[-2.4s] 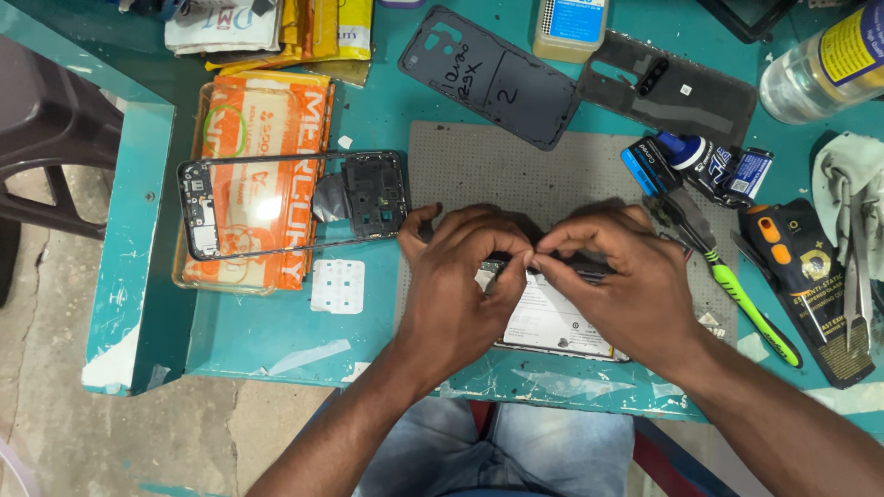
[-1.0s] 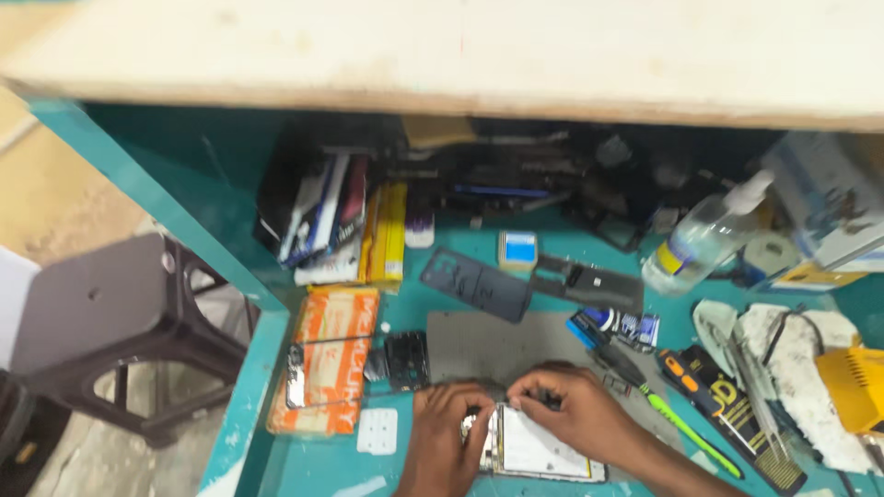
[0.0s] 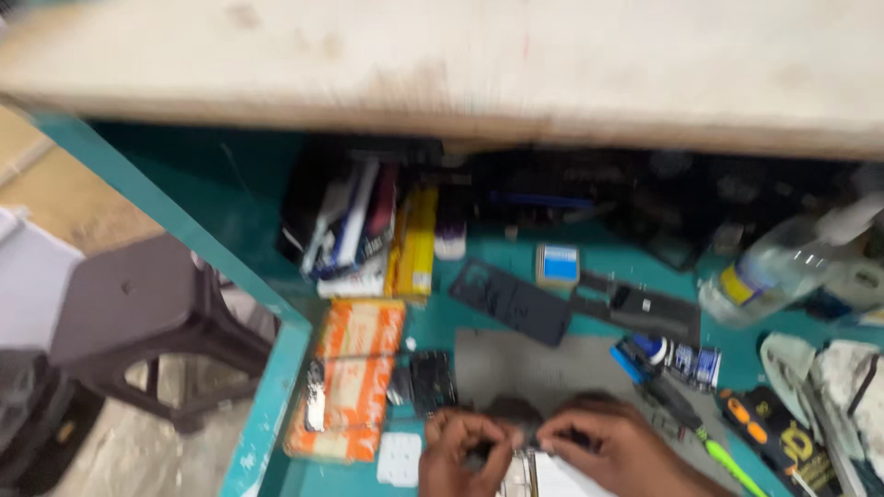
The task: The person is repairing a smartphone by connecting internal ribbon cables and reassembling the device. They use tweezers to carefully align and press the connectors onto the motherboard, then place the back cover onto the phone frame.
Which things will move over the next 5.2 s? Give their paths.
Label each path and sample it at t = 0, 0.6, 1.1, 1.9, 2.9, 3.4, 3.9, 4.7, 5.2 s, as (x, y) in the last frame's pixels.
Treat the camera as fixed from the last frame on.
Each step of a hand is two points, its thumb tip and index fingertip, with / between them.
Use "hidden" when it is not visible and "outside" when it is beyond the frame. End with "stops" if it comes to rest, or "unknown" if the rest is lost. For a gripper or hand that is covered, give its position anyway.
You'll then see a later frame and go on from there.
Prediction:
left hand: (511, 440)/(496, 440) (528, 441)/(516, 431) (512, 449)/(524, 421) (531, 437)/(529, 427) (531, 420)/(527, 405) (539, 422)/(529, 410) (540, 428)/(540, 410) (547, 431)/(547, 385) (541, 434)/(549, 391)
right hand: (548, 450)/(544, 436) (559, 448)/(554, 432) (570, 441)/(566, 425) (568, 440)/(566, 424) (568, 442)/(567, 426) (569, 443)/(565, 427) (567, 442)/(561, 426) stops

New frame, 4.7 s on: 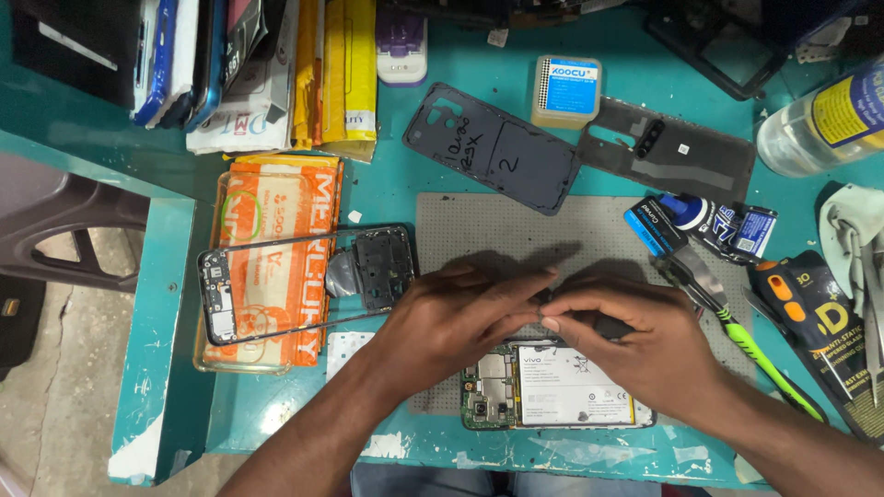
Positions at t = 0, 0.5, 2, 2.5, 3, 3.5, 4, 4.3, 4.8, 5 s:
tiny flex cable piece: (539, 313) hidden (543, 331) (545, 335) (539, 345) (533, 347) (525, 346) stops
left hand: (536, 325)/(543, 270) (527, 329)/(545, 278) (518, 352)/(540, 334) (513, 364)/(540, 337) (524, 361)/(522, 348) (517, 361)/(517, 351) (514, 354)/(511, 341) (504, 352)/(505, 343) (510, 354)/(511, 346) (513, 353)/(515, 351)
right hand: (555, 328)/(551, 306) (552, 330)/(550, 307) (560, 343)/(556, 330) (562, 344)/(552, 335) (556, 356)/(545, 331) (554, 360)/(543, 344) (540, 358)/(535, 337) (535, 359)/(532, 329) (530, 360)/(535, 335) (529, 357)/(538, 334)

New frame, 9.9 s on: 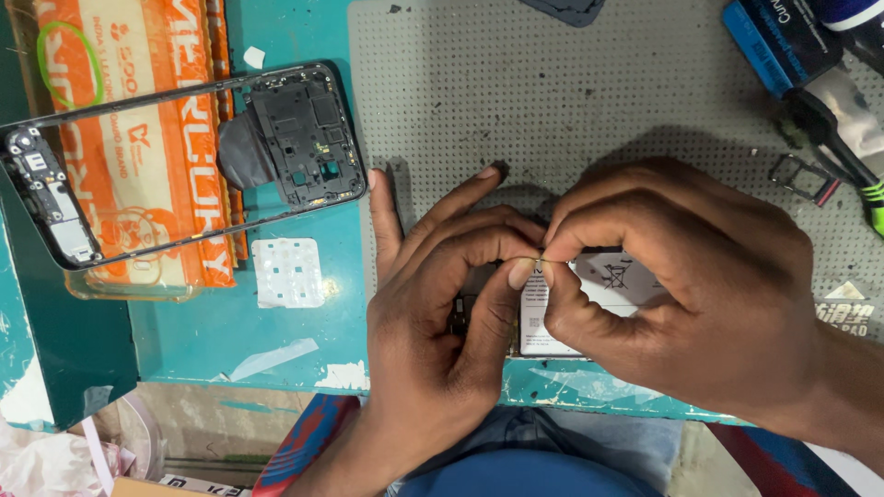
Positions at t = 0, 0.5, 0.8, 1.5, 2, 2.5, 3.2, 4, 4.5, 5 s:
opened smartphone with white battery: (570, 302) (570, 302) (570, 302) (570, 302) (570, 302) (570, 306) (595, 303) (606, 302) (602, 301) (599, 300)
tiny flex cable piece: (539, 258) (540, 257) (540, 256) (529, 250) (523, 243) hidden hidden hidden hidden hidden
left hand: (527, 266)/(530, 268) (529, 267)/(526, 268) (529, 266)/(526, 266) (504, 255)/(512, 257) (496, 317)/(482, 250) (512, 373)/(429, 256) (520, 375)/(443, 254) (526, 373)/(451, 254) unknown
right hand: (534, 279)/(566, 240) (534, 278)/(570, 241) (536, 278)/(570, 239) (544, 258)/(557, 230) (548, 268)/(548, 231) (546, 259)/(542, 226) (703, 279)/(684, 213) (657, 337)/(628, 232) (640, 332)/(607, 229) (602, 329)/(572, 227)

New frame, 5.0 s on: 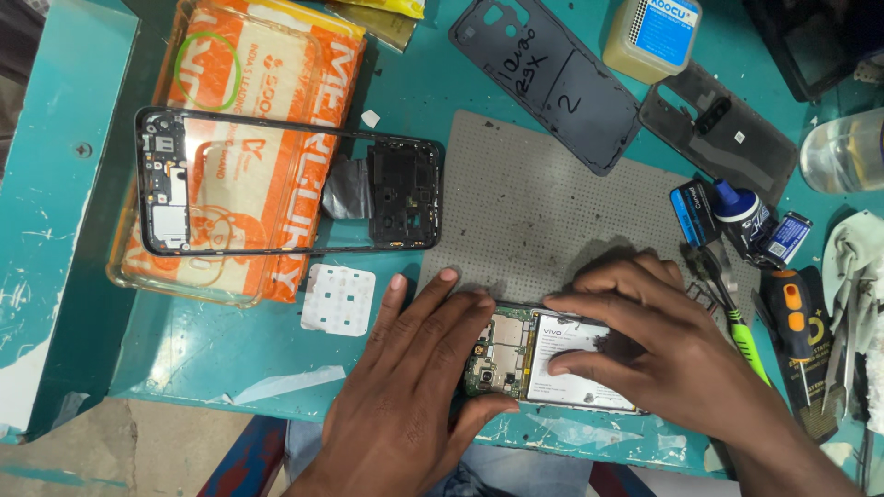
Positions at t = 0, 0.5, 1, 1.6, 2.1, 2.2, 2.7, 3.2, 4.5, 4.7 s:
right hand: (559, 380)/(555, 303) (552, 336)/(553, 304) (550, 320)/(558, 307) (545, 324)/(552, 307) (547, 318)/(552, 303) (546, 326)/(549, 303) (553, 331)/(562, 315) (552, 331)/(560, 321) (540, 351)/(538, 313) (535, 352)/(534, 315)

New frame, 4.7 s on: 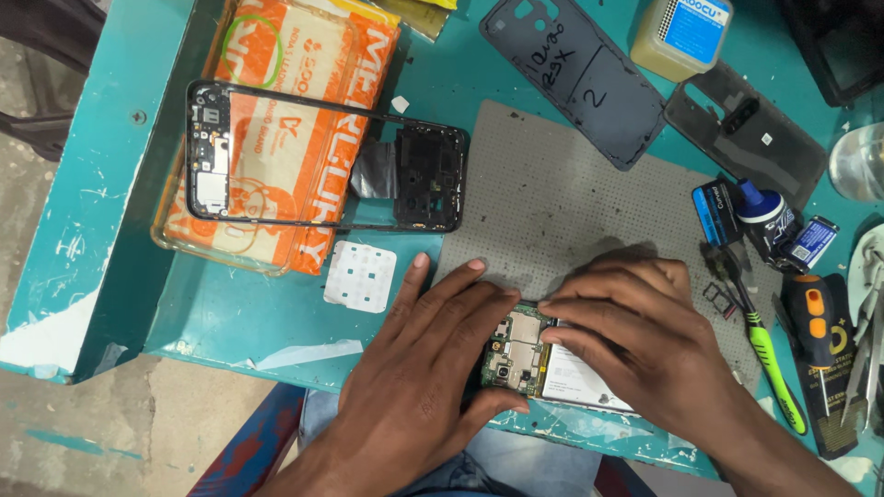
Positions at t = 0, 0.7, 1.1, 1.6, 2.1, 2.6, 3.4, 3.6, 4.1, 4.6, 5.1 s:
opened smartphone with white battery: (575, 359) (573, 359) (572, 357) (572, 353) (572, 353) (566, 349) (565, 350) (564, 350) (566, 351) (565, 349) (554, 345)
left hand: (527, 410)/(506, 294) (524, 405)/(505, 292) (521, 406)/(504, 291) (525, 412)/(524, 292) (535, 397)/(550, 292) (541, 396)/(564, 293) (535, 393)/(559, 294) (535, 397)/(560, 294) (539, 381)/(559, 280) (543, 366)/(552, 295) (487, 421)/(477, 375)
right hand: (553, 348)/(553, 311) (541, 352)/(543, 307) (547, 346)/(560, 290) (563, 357)/(592, 256) (580, 361)/(612, 245) (576, 361)/(608, 247) (574, 364)/(605, 247) (575, 363)/(606, 246) (574, 355)/(608, 245) (581, 351)/(615, 236) (625, 336)/(679, 209)

